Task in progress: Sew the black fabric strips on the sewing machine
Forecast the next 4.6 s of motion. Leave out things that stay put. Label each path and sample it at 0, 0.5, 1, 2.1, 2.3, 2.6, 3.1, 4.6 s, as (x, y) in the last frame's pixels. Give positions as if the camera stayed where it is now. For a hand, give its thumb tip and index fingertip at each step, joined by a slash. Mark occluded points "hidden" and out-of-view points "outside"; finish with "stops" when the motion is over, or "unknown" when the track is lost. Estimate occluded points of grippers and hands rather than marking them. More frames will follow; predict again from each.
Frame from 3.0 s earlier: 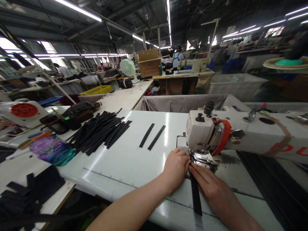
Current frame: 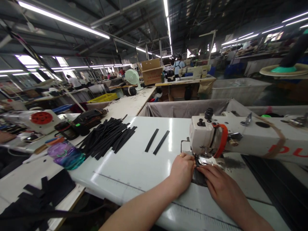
black fabric strip: (197, 160) (192, 169) (187, 179) (199, 185) (198, 183) (198, 180) (196, 166) (196, 160)
left hand: (197, 164)/(198, 169) (169, 145)/(171, 139) (192, 161)/(189, 163) (196, 167)/(198, 172) (196, 165)/(198, 172) (197, 165)/(198, 171) (196, 164)/(198, 172) (198, 166)/(197, 165)
right hand: (209, 176)/(198, 169) (209, 176)/(200, 172) (208, 177)/(198, 170) (204, 176)/(197, 171) (205, 175)/(197, 170) (206, 176)/(198, 170) (210, 179)/(201, 178) (209, 176)/(198, 169)

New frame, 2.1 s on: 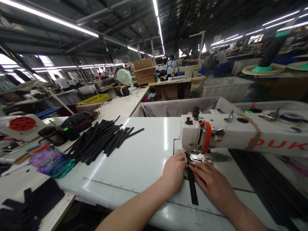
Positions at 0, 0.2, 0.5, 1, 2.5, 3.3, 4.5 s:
black fabric strip: (192, 181) (191, 179) (191, 176) (188, 163) (188, 156) hidden (147, 145)
left hand: (188, 163)/(190, 168) (188, 162)/(190, 168) (189, 161)/(190, 168) (187, 161)/(189, 168) (189, 162)/(189, 162) (180, 151)/(185, 152) (192, 169)/(196, 170)
right hand: (195, 171)/(188, 167) (195, 170)/(189, 166) (197, 171)/(189, 166) (200, 174)/(192, 174) (200, 171)/(190, 166) (200, 172)/(190, 167) (192, 195)/(178, 184)

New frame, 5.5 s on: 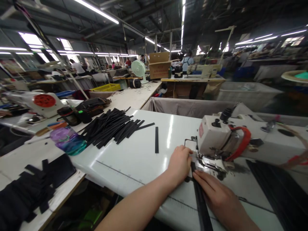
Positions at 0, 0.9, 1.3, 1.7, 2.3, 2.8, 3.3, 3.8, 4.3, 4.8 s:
black fabric strip: (200, 199) (204, 193) (204, 193) (205, 194) (205, 193) (204, 187) (201, 168) (202, 161) stops
left hand: (190, 157)/(194, 155) (202, 164)/(203, 169) (202, 164)/(202, 170) (202, 164)/(202, 169) (201, 166)/(202, 171) (201, 164)/(202, 167) (200, 163)/(202, 166) (201, 164)/(202, 168) (202, 163)/(201, 166) (198, 164)/(201, 167)
right hand: (210, 186)/(195, 176) (209, 181)/(199, 169) (208, 182)/(200, 169) (208, 179)/(199, 168) (208, 179)/(199, 169) (211, 175)/(199, 168) (212, 178)/(202, 177) (212, 175)/(202, 169) (211, 175)/(202, 167) (212, 176)/(202, 170)

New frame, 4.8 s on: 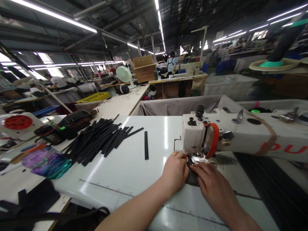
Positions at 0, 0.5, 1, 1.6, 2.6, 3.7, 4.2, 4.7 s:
black fabric strip: (190, 160) (175, 149) (172, 153) (182, 165) (191, 183) (193, 178) (193, 176) (190, 165)
left hand: (187, 163)/(190, 165) (174, 151)/(175, 149) (171, 141)/(170, 138) (180, 150)/(179, 147) (189, 167)/(189, 171) (190, 168)/(191, 167) (189, 165)/(191, 166) (188, 165)/(191, 167)
right hand: (200, 173)/(191, 169) (200, 174)/(191, 171) (196, 175)/(190, 171) (190, 187)/(183, 181) (195, 188)/(190, 191) (204, 183)/(191, 179) (204, 181)/(191, 177) (204, 179)/(195, 183)

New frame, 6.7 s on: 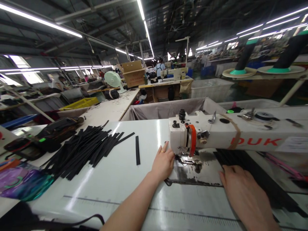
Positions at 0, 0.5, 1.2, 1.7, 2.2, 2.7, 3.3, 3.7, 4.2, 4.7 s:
black fabric strip: (173, 150) (169, 145) (138, 152) stops
black fabric strip: hidden (211, 177) (183, 191) (183, 181) (182, 175) (181, 172) (180, 160) stops
left hand: (174, 155)/(178, 157) (172, 154)/(174, 157) (173, 160)/(174, 154) (178, 164)/(180, 164) (179, 164)/(180, 163) (178, 163)/(180, 164) (179, 164)/(181, 164) (179, 164)/(181, 167) (180, 163)/(180, 166) (176, 160)/(179, 161)
right hand: (223, 171)/(223, 177) (211, 178)/(210, 170) (189, 178)/(176, 172) (190, 179)/(178, 172) (190, 178)/(177, 171) (191, 177)/(182, 179) (190, 172)/(181, 167) stops

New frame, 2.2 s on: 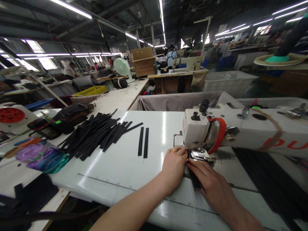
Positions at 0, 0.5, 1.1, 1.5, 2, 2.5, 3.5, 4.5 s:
black fabric strip: (192, 171) (192, 168) (190, 156) (190, 154) (190, 154) (189, 154) (176, 142) (166, 152)
left hand: (189, 160)/(190, 158) (188, 159)/(190, 160) (190, 160)/(191, 160) (190, 159)/(191, 162) (191, 159)/(190, 161) (186, 156)/(189, 157) (188, 160)/(189, 165) (183, 155)/(184, 160)
right hand: (201, 175)/(188, 166) (203, 175)/(193, 175) (202, 169)/(191, 163) (201, 169)/(191, 161) (201, 169)/(191, 161) (201, 168)/(192, 161) (198, 169)/(191, 162) (198, 169)/(191, 163)

